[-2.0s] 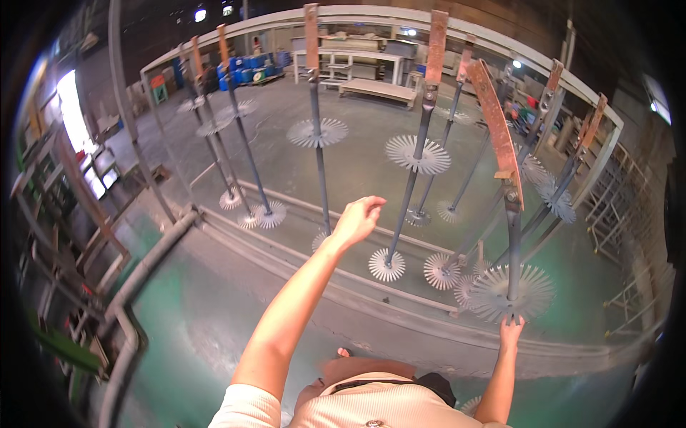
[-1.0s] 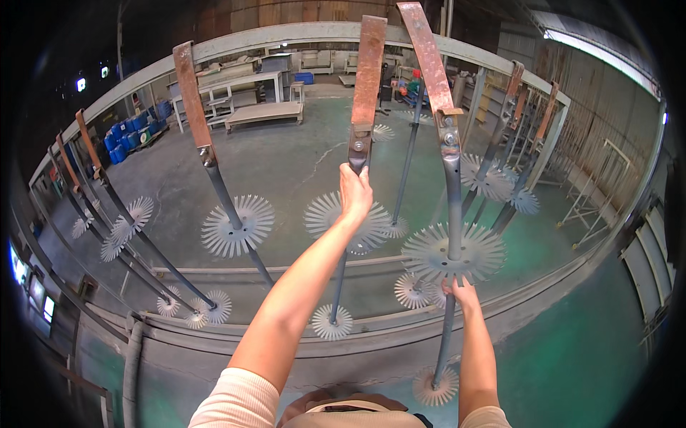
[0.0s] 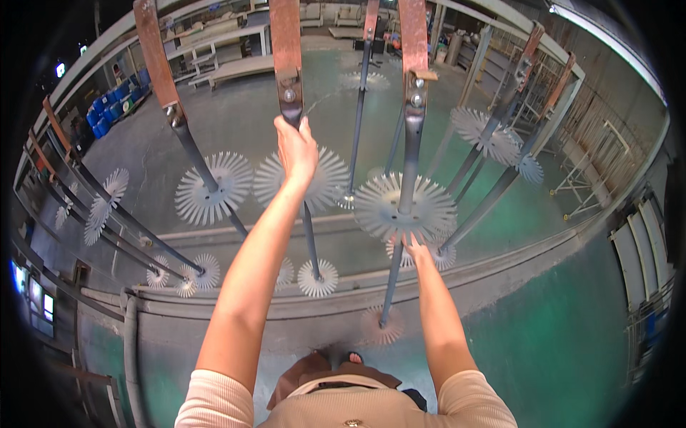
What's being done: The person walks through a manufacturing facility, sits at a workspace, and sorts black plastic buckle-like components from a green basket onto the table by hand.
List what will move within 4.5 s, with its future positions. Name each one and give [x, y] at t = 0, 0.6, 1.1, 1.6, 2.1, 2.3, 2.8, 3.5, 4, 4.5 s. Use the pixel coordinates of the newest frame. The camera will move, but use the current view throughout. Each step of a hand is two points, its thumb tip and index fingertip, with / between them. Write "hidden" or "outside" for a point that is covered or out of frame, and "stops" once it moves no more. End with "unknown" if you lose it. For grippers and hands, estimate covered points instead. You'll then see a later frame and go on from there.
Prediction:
metal rod with spoked discs and copper hook: [406, 203] [377, 177] [318, 164] hidden hidden hidden hidden hidden hidden hidden
metal rod with spoked discs and copper hook: [301, 179] [289, 173] [253, 175] hidden hidden hidden hidden hidden hidden hidden
left hand: [304, 120]/[289, 120] [288, 130]/[264, 112] [362, 356]/[367, 341] [417, 314]/[414, 315] [567, 308]/[566, 310] [580, 322]/[578, 323] [571, 346]/[569, 344] [578, 407]/[576, 405] unknown
right hand: [397, 229]/[392, 235] [382, 225]/[384, 207] outside [506, 355]/[501, 359] outside outside [560, 423]/[557, 422] unknown

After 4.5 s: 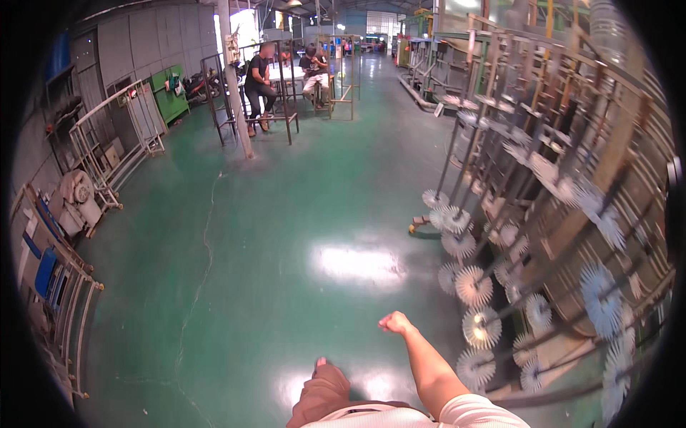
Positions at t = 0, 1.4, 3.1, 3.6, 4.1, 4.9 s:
left hand: [286, 424]/[282, 426] [333, 150]/[332, 155] [361, 126]/[361, 128] [374, 79]/[374, 80] [365, 101]/[365, 102] [366, 83]/[366, 85]
right hand: [378, 322]/[379, 323] [408, 173]/[408, 175] [406, 99]/[406, 100] [413, 97]/[412, 99] [394, 84]/[394, 85] [393, 81]/[395, 82]

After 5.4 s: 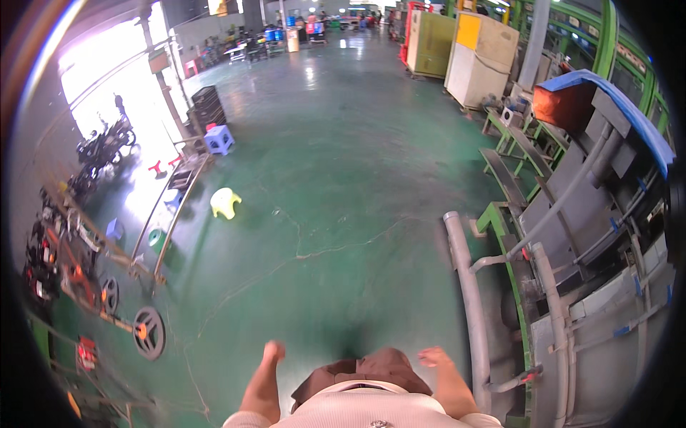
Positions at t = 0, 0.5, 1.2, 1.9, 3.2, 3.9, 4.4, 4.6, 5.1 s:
left hand: [283, 351]/[283, 352] [306, 282]/[305, 283] [334, 111]/[335, 112] [318, 122]/[317, 123] [340, 52]/[341, 52] [333, 73]/[332, 74] [331, 53]/[331, 53] [334, 65]/[333, 66] [327, 46]/[327, 47]
right hand: [421, 352]/[420, 352] [459, 125]/[448, 133] [404, 26]/[395, 33] [384, 24]/[380, 28] [366, 19]/[364, 22] [355, 17]/[354, 19] [350, 17]/[350, 19] [344, 24]/[343, 26] [349, 51]/[350, 52]

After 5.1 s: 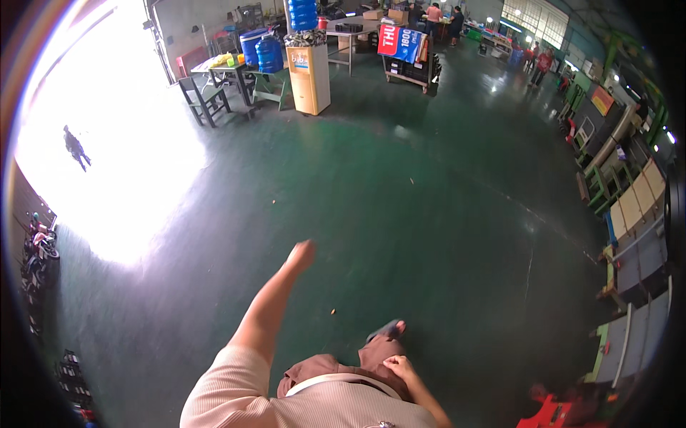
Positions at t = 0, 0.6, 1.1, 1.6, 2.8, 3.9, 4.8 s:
left hand: [315, 257]/[314, 256] [336, 303]/[332, 304] [463, 101]/[462, 101] [428, 166]/[425, 170] [476, 102]/[474, 103] [509, 94]/[507, 95] [522, 96]/[521, 96]
right hand: [382, 363]/[386, 362] [466, 250]/[466, 252] [510, 196]/[508, 206] [515, 141]/[514, 144] [524, 119]/[524, 120] [538, 105]/[537, 106] [552, 105]/[552, 106]

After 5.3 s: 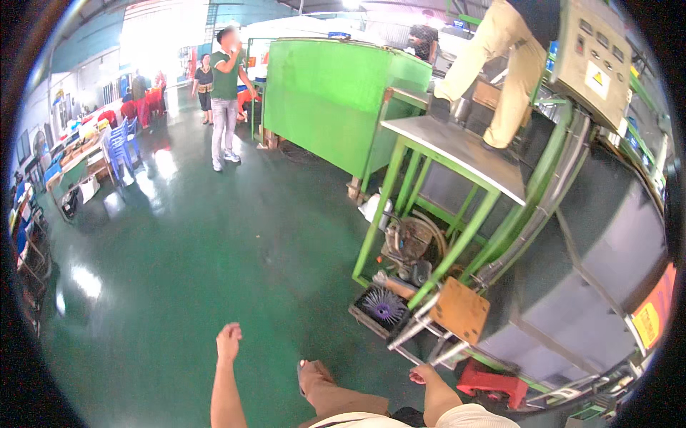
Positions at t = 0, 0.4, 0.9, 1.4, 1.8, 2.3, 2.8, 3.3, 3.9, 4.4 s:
left hand: [239, 336]/[242, 335] [240, 417]/[239, 420] [177, 247]/[177, 251] [175, 274]/[173, 280] [159, 243]/[158, 249] [153, 173]/[154, 175] [149, 190]/[148, 194] [195, 133]/[197, 135] [173, 154]/[173, 157] [166, 138]/[167, 140]
right hand: [409, 371]/[408, 374] [292, 274]/[293, 278] [278, 249]/[280, 252] [226, 197]/[229, 200] [197, 191]/[198, 193] [211, 166]/[211, 167] [187, 145]/[187, 147] [223, 147]/[223, 148] [204, 126]/[204, 128] [201, 125]/[201, 127]

